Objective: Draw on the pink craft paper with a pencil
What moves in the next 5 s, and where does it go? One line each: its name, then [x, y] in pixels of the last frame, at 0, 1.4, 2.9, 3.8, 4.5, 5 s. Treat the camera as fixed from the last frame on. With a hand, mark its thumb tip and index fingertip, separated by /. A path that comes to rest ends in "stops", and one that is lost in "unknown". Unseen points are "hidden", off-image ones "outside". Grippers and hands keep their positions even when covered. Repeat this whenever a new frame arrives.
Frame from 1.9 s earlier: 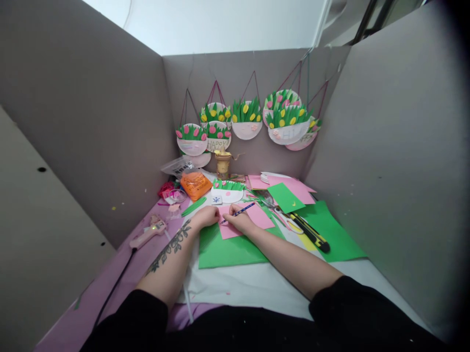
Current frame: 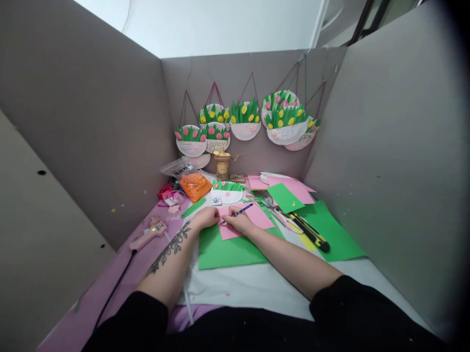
right hand: [223, 216]/[230, 218] [223, 217]/[230, 218] [236, 200]/[239, 208] [228, 218]/[234, 218] [234, 208]/[241, 210] [232, 206]/[238, 211]

